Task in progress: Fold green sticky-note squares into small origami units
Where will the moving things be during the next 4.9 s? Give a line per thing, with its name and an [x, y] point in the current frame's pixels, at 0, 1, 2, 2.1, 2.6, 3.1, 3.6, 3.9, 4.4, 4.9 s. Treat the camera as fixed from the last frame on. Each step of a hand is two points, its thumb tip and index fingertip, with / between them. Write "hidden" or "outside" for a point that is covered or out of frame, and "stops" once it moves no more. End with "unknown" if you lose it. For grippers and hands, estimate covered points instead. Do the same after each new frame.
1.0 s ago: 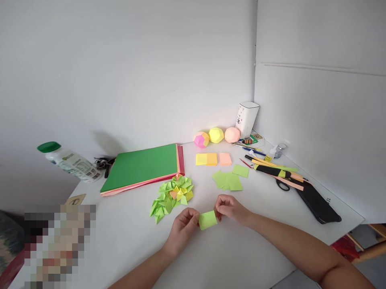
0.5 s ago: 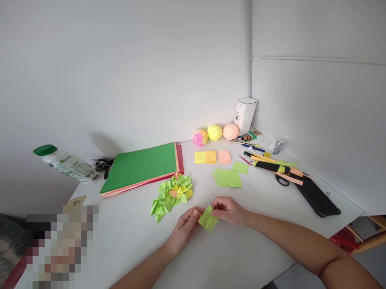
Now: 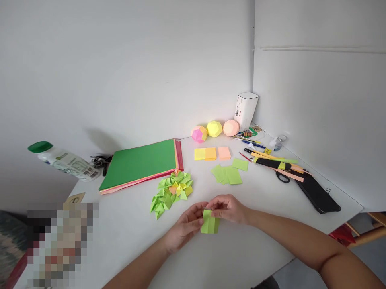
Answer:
left hand: [204, 220]/[211, 206] [205, 214]/[212, 222] [206, 221]/[206, 208] [205, 222]/[207, 206] [207, 220]/[211, 213] [207, 221]/[210, 222] [208, 222]/[209, 227] [208, 222]/[209, 226] [209, 216]/[211, 218] [209, 211]/[208, 206]
right hand: [212, 215]/[208, 209] [212, 214]/[210, 212] [211, 215]/[212, 216] [211, 214]/[213, 215] [211, 214]/[212, 212] [210, 214]/[210, 213] [210, 214]/[211, 215] [210, 214]/[212, 216] [211, 206]/[209, 210] [211, 209]/[207, 209]

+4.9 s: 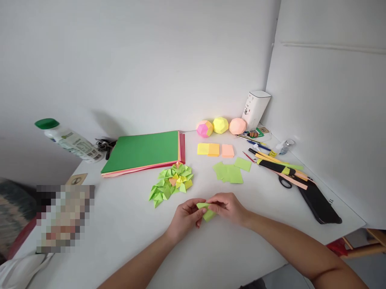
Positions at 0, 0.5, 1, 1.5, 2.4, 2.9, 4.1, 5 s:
green sticky note: [207, 211] [206, 214] [208, 215] [208, 216] [209, 218] [209, 219] [210, 219] [207, 214]
left hand: [207, 207]/[206, 202] [205, 206]/[204, 207] [204, 206]/[201, 209] [203, 205]/[199, 209] [206, 207]/[202, 210] [206, 209]/[202, 212] [207, 210]/[203, 214] [201, 207]/[199, 210]
right hand: [209, 206]/[205, 204] [209, 210]/[205, 209] [209, 209]/[206, 210] [209, 209]/[206, 210] [209, 211]/[207, 212] [209, 212]/[206, 213] [208, 213]/[208, 214] [213, 208]/[212, 208]

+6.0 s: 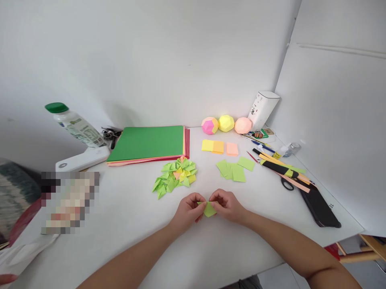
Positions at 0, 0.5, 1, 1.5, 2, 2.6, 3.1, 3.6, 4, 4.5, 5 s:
left hand: [208, 202]/[203, 206] [208, 204]/[203, 208] [209, 204]/[204, 207] [204, 200]/[200, 204] [207, 200]/[204, 194] [207, 203]/[204, 194] [206, 204]/[202, 197] [207, 207]/[210, 195] [207, 205]/[211, 197] [208, 207]/[213, 208] [209, 208]/[214, 209]
right hand: [212, 205]/[212, 204] [216, 207]/[217, 206] [212, 207]/[212, 209] [219, 202]/[223, 205] [214, 200]/[214, 201] [214, 202]/[214, 200] [213, 207]/[208, 201] [213, 206]/[213, 205] [214, 205]/[218, 204] stops

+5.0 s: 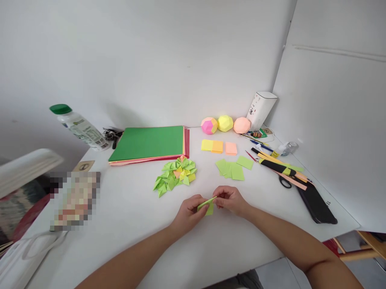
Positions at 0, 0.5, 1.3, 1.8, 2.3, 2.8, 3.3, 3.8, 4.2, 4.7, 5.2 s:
left hand: [208, 205]/[213, 207] [209, 205]/[213, 208] [208, 205]/[211, 208] [208, 204]/[210, 208] [208, 203]/[210, 202] [209, 203]/[211, 207] [209, 204]/[211, 208] [208, 203]/[210, 211] [208, 204]/[208, 209] [207, 202]/[203, 206] [208, 205]/[205, 209]
right hand: [213, 201]/[215, 199] [214, 203]/[216, 200] [215, 201]/[217, 201] [219, 192]/[215, 196] [215, 199]/[213, 200] [213, 204]/[209, 203] [213, 204]/[209, 204] [213, 205]/[210, 205] [213, 204]/[210, 205] [213, 202]/[211, 205] [213, 206]/[213, 209]

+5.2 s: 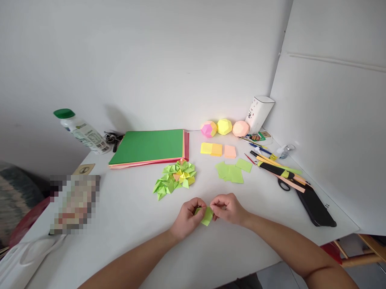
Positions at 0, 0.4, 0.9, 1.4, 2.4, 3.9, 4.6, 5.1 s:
green sticky note: [206, 215] [208, 209] [208, 217] [205, 209] [208, 205] [208, 212] [207, 213] [207, 210]
left hand: [207, 207]/[204, 212] [204, 202]/[201, 202] [208, 210]/[204, 212] [204, 201]/[200, 206] [204, 197]/[201, 202] [208, 206]/[207, 201] [209, 207]/[208, 201] [208, 204]/[206, 198]
right hand: [212, 208]/[212, 211] [215, 203]/[217, 206] [212, 210]/[212, 212] [215, 199]/[215, 199] [216, 197]/[213, 199] [212, 202]/[210, 201] [212, 205]/[209, 204] [211, 209]/[207, 203]

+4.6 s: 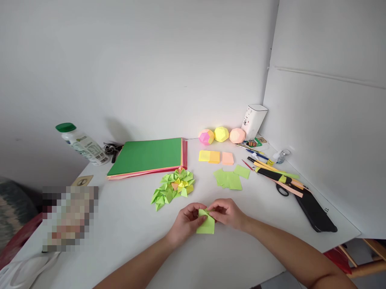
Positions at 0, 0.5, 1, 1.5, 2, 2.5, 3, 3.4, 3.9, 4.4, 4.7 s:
green sticky note: [206, 222] [205, 219] [208, 219] [208, 222] [210, 214] [207, 219] [207, 213] [206, 212] [206, 213] stops
left hand: [208, 216]/[206, 209] [207, 213]/[205, 207] [207, 213]/[209, 218] [206, 212]/[207, 213] [208, 218]/[203, 218] [208, 225]/[212, 216] [205, 218]/[209, 206] [206, 219]/[209, 205] [207, 218]/[211, 207] [208, 219]/[215, 217] [208, 220]/[215, 219]
right hand: [211, 214]/[207, 213] [210, 218]/[206, 211] [211, 214]/[207, 209] [210, 216]/[209, 213] [213, 208]/[215, 210] [210, 214]/[215, 217] [210, 215]/[214, 216] [210, 216]/[218, 218] [211, 218]/[217, 217] [211, 216]/[213, 212] [211, 217]/[213, 214]

